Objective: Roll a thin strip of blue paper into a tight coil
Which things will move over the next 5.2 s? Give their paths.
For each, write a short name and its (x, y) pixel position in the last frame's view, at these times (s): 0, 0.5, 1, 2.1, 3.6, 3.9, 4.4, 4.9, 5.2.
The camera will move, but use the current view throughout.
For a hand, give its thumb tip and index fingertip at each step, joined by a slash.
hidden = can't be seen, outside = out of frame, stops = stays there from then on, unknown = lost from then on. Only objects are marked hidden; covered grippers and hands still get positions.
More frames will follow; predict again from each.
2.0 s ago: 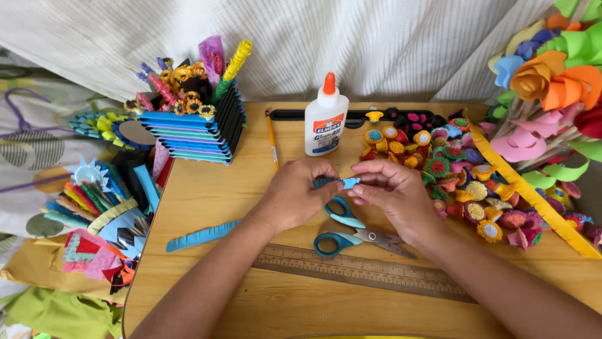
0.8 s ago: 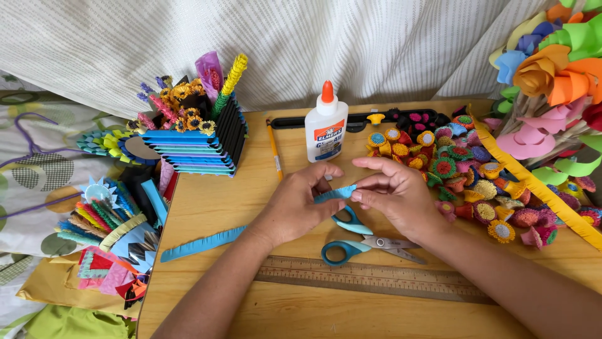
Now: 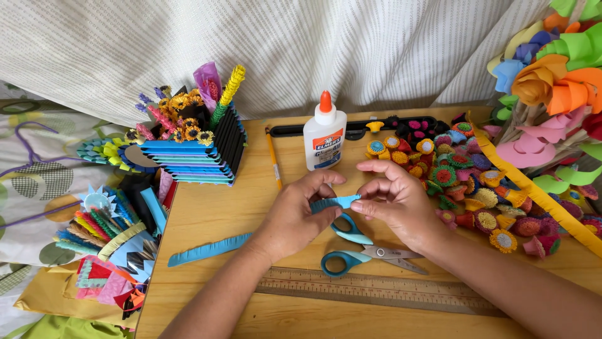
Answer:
blue fringed paper strip: (337, 202) (338, 203) (340, 202) (345, 203) (347, 202) (348, 204) (352, 205) (344, 200) (340, 202)
left hand: (338, 211)/(343, 183) (345, 213)/(352, 183) (348, 210)/(350, 192) (346, 211)/(351, 191) (352, 206)/(351, 190) (353, 209)/(351, 192) (354, 209)/(356, 197) (353, 207)/(354, 190) (352, 205)/(351, 187)

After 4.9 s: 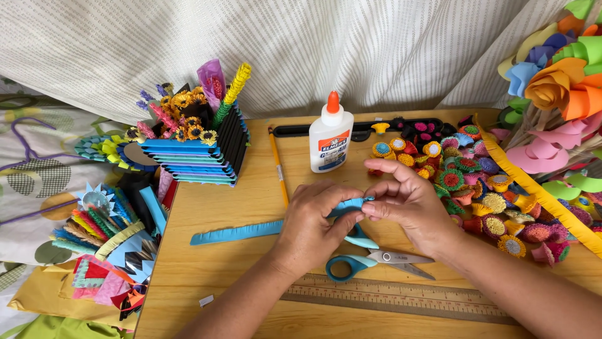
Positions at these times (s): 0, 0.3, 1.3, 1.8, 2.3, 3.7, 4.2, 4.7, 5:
blue fringed paper strip: (350, 203) (346, 205) (349, 209) (276, 223) (272, 239) (272, 217) (365, 216) (366, 222) (366, 227)
left hand: (360, 212)/(361, 194) (359, 209)/(358, 191) (354, 219)/(355, 206) (354, 214)/(360, 209) (356, 214)/(361, 212) (351, 211)/(363, 196) (360, 214)/(356, 202) (366, 223)/(363, 220) (370, 227)/(363, 223)

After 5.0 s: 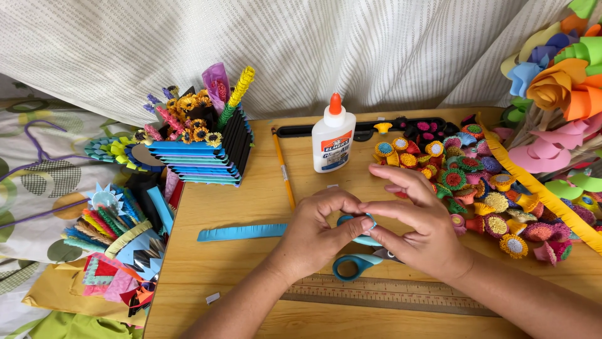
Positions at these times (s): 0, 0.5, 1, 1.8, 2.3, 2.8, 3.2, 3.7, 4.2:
blue fringed paper strip: (367, 222) (363, 219) (366, 223) (346, 220) (361, 218) (365, 222) (363, 222) stops
left hand: (372, 223)/(365, 219) (360, 217)/(352, 218) (365, 222)/(366, 213) (371, 224)/(362, 221) (362, 216)/(355, 216) (363, 221)/(369, 213) (362, 220)/(365, 216) (364, 214)/(363, 210) (360, 212)/(358, 213)

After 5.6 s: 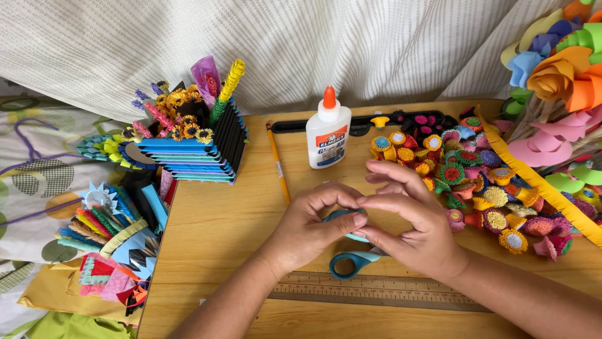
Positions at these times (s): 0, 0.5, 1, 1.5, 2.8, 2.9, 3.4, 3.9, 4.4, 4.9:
blue fringed paper strip: (346, 214) (344, 215) (363, 214) (365, 225) (363, 215) (364, 216) (360, 213) (341, 209) (367, 208) (371, 208)
left hand: (364, 220)/(360, 214) (371, 218)/(362, 213) (361, 212)/(357, 210) (363, 223)/(371, 217) (358, 211)/(351, 211) (359, 212)/(352, 210) (361, 212)/(364, 206) (367, 209)/(361, 205) (366, 208)/(367, 203) (370, 203)/(370, 204)
right hand: (357, 226)/(359, 202) (363, 218)/(360, 211) (362, 218)/(361, 204) (362, 233)/(362, 214) (360, 221)/(361, 205) (363, 224)/(361, 205) (363, 225)/(364, 195) (362, 215)/(360, 197) (367, 213)/(366, 196) (370, 213)/(370, 198)

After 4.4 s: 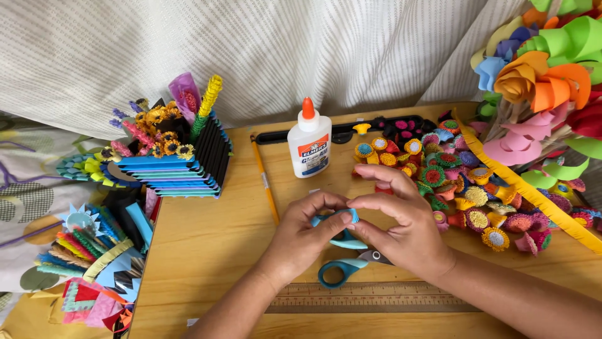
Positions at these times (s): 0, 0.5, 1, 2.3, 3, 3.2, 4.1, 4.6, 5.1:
blue fringed paper strip: (351, 216) (355, 215) (353, 211) (356, 213) (355, 218) (356, 218) (353, 218) (338, 219) (354, 219)
left hand: (351, 216)/(351, 210) (354, 210)/(354, 211) (350, 207)/(346, 207) (352, 213)/(350, 211) (350, 212)/(348, 213) (353, 217)/(364, 208) (345, 208)/(349, 217) (336, 220)/(338, 211) (351, 216)/(347, 214)

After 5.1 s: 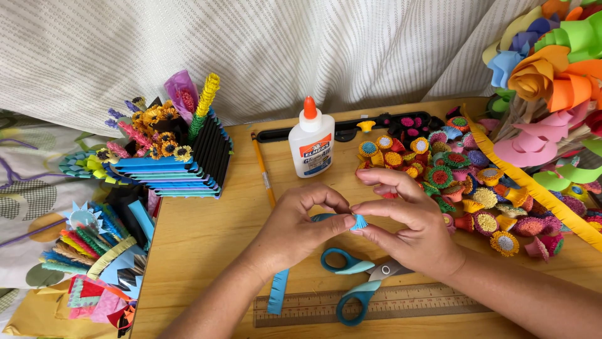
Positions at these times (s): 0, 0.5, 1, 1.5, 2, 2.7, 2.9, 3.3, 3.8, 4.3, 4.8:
left hand: (355, 219)/(350, 216) (359, 221)/(363, 211) (359, 222)/(357, 218) (350, 220)/(339, 223) (354, 218)/(350, 222) (356, 220)/(360, 215) (359, 223)/(357, 216) (359, 220)/(358, 216) (356, 218)/(351, 218) (359, 225)/(357, 217) (358, 222)/(360, 215)
right hand: (359, 226)/(354, 211) (358, 235)/(357, 215) (358, 231)/(353, 210) (363, 227)/(358, 211) (359, 229)/(356, 212) (356, 231)/(356, 199) (355, 237)/(352, 206) (360, 229)/(354, 213) (360, 229)/(356, 212) (355, 237)/(354, 208) (362, 226)/(358, 211)

